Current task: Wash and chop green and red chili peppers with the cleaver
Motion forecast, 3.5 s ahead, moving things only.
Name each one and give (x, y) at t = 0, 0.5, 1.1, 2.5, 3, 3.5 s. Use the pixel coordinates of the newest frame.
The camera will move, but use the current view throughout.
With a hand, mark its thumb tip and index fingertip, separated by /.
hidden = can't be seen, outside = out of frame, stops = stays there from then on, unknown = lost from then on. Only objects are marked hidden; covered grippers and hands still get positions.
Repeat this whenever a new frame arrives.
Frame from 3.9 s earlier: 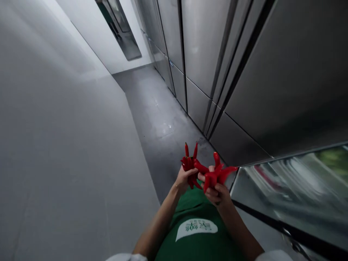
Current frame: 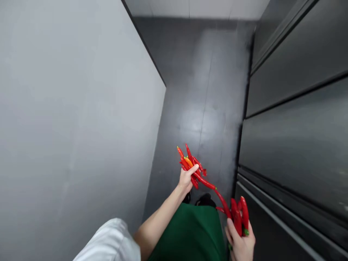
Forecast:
bunch of red chili peppers: (191, 167) outside outside outside outside outside
left hand: (198, 166)/(196, 165) outside outside outside outside outside

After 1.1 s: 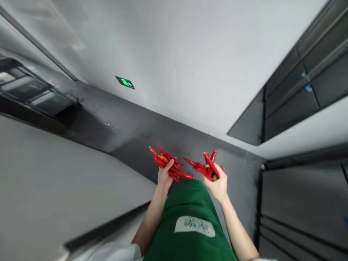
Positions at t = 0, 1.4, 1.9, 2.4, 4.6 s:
bunch of red chili peppers: (169, 163) (12, 78) outside outside hidden
bunch of red and green chili peppers: (208, 168) (66, 68) outside outside hidden
left hand: (172, 160)/(169, 158) (5, 73)/(13, 81) outside outside unknown
right hand: (201, 173)/(204, 167) (63, 69)/(69, 71) outside outside unknown

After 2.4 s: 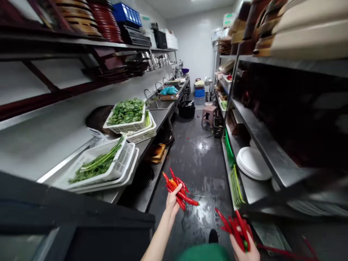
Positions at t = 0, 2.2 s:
bunch of red chili peppers: (177, 190) (188, 82)
left hand: (180, 185)/(177, 184) (188, 82)/(187, 83)

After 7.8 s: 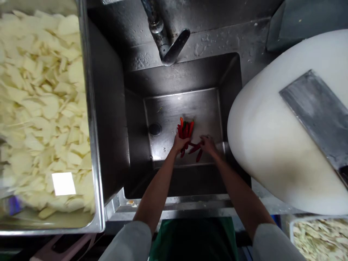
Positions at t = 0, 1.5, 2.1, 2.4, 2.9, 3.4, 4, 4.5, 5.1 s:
bunch of red chili peppers: (185, 131) (288, 131) (294, 134) (314, 127) (342, 129) outside outside (346, 141) (335, 145)
cleaver with black handle: (318, 120) (318, 120) (311, 125) outside outside outside outside outside (344, 131)
right hand: (201, 145)/(199, 137) (290, 161)/(303, 140) outside outside outside outside outside outside outside

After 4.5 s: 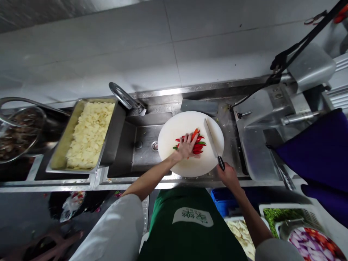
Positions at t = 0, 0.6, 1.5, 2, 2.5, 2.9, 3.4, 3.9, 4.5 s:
cleaver with black handle: (212, 138) (205, 143) (201, 137) (201, 137) (199, 139) (200, 138) (200, 140) (201, 141) (194, 131)
left hand: (200, 155)/(196, 133) (200, 150)/(194, 138) (196, 145)/(197, 141) (199, 155)/(196, 139) (199, 149)/(196, 139) (196, 143)/(197, 139) stops
right hand: (217, 166)/(218, 170) (211, 169)/(212, 172) (206, 155)/(207, 156) (206, 155)/(207, 156) (207, 160)/(206, 158) (206, 159)/(206, 158) (207, 161)/(208, 159) (210, 161)/(211, 161) (202, 145)/(203, 145)

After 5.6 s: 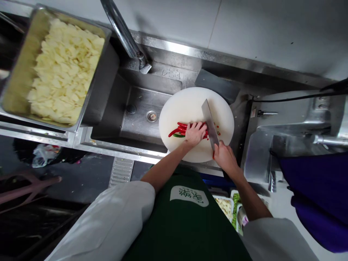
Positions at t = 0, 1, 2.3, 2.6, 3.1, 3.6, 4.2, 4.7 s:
cleaver with black handle: (210, 124) (204, 118) (205, 120) (204, 127) (204, 129) (203, 128) (197, 120) (199, 125)
left hand: (204, 131)/(206, 127) (202, 129)/(202, 127) (198, 130)/(199, 126) (199, 131)/(200, 127) (199, 130)/(200, 126) stops
right hand: (214, 144)/(214, 144) (208, 140)/(207, 138) (208, 141)/(208, 141) (209, 149)/(209, 147) (208, 147)/(209, 146) (208, 146)/(208, 146) (204, 142)/(204, 142) (205, 146)/(205, 146)

